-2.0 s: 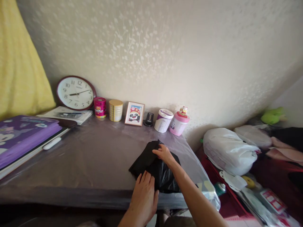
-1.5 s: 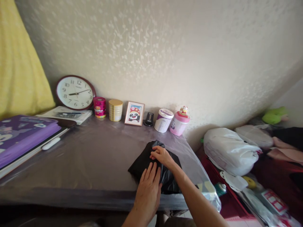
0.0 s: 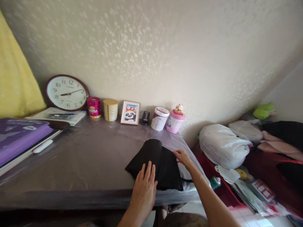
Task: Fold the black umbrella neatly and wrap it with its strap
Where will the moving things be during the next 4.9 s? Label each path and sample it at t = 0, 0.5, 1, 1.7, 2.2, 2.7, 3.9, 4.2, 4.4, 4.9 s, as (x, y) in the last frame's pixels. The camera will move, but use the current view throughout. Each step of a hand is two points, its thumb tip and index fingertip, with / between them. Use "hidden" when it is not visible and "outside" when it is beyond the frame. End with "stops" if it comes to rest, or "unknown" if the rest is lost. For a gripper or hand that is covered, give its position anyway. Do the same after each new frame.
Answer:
left hand: (153, 180)/(155, 166) (154, 180)/(155, 166) (153, 184)/(155, 167) (152, 181)/(152, 173) (155, 179)/(158, 168) (152, 180)/(155, 167) (153, 180)/(154, 167) (154, 180)/(155, 166) (153, 180)/(155, 167) (154, 180)/(153, 171)
right hand: (173, 152)/(173, 155) (170, 157)/(170, 157) (160, 149)/(160, 149) (151, 147)/(154, 142) (149, 152)/(146, 149) (158, 143)/(155, 140) (170, 154)/(170, 159) (166, 155)/(165, 156) (163, 152)/(163, 152) (153, 149)/(154, 148)

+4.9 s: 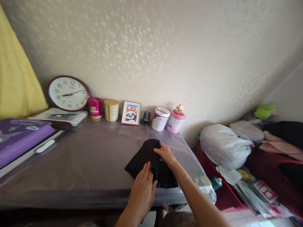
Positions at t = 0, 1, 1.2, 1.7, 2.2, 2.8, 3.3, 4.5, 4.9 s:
left hand: (154, 180)/(154, 171) (151, 182)/(155, 166) (150, 181)/(155, 166) (150, 183)/(154, 165) (149, 179)/(152, 164) (148, 178)/(150, 163) stops
right hand: (154, 149)/(154, 148) (149, 156)/(147, 158) (157, 145)/(153, 142) (166, 145)/(162, 142) (169, 153)/(164, 152) (164, 167)/(158, 166) (173, 159)/(172, 162) (165, 174)/(159, 171) (170, 159)/(171, 158)

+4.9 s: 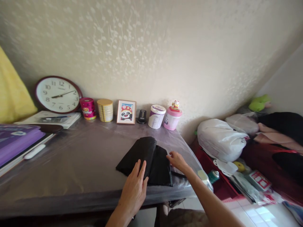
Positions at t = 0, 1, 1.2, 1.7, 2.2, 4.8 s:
left hand: (145, 176)/(146, 161) (145, 177)/(146, 162) (145, 177)/(147, 167) (144, 174)/(144, 170) (142, 181)/(145, 163) (142, 188)/(135, 166)
right hand: (168, 156)/(168, 155) (154, 143)/(153, 143) (148, 143)/(149, 141) (144, 146)/(145, 142) (144, 152)/(141, 152) (173, 153)/(167, 149)

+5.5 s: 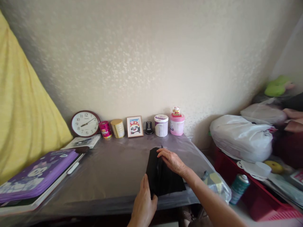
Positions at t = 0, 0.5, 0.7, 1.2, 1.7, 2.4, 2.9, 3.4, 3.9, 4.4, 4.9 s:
left hand: (151, 195)/(146, 175) (151, 195)/(148, 175) (151, 195)/(148, 176) (148, 182)/(149, 183) (153, 185)/(151, 171) (154, 185)/(151, 172) (153, 184)/(150, 173) (153, 182)/(151, 172) (150, 181)/(150, 171) (151, 182)/(149, 170) (151, 176)/(149, 171)
right hand: (162, 156)/(157, 158) (149, 160)/(145, 161) (148, 161)/(145, 163) (146, 163)/(145, 164) (147, 161)/(146, 164) (165, 151)/(162, 149) (171, 156)/(171, 156) (166, 164)/(166, 163) (152, 161)/(153, 158) (148, 162)/(151, 156) (148, 162)/(150, 157)

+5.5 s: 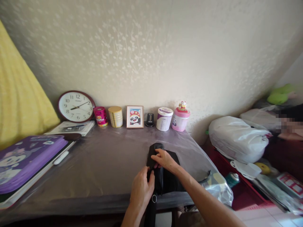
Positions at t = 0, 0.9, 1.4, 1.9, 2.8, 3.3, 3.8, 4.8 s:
left hand: (151, 170)/(152, 171) (147, 172)/(147, 174) (145, 174)/(149, 166) (146, 175)/(151, 175) (154, 175)/(151, 176) stops
right hand: (152, 157)/(152, 152) (156, 150)/(153, 148) (153, 153)/(150, 153) (154, 154)/(152, 150) (172, 159)/(167, 158) (176, 182)/(175, 186) (178, 161)/(179, 165) (172, 155)/(175, 160)

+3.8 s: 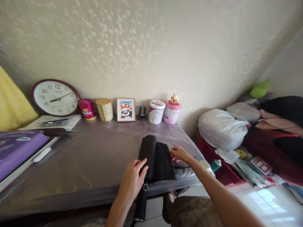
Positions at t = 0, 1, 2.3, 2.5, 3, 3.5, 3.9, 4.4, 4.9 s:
left hand: (145, 166)/(147, 159) (146, 165)/(147, 159) (141, 167)/(141, 155) (143, 166)/(143, 165) (143, 167)/(142, 167) stops
right hand: (169, 151)/(170, 155) (164, 146)/(166, 151) (145, 155)/(142, 153) (144, 156)/(142, 157) (150, 143)/(145, 143) (166, 142)/(162, 140) (166, 146)/(162, 148) (160, 148)/(160, 151) (152, 145)/(153, 144)

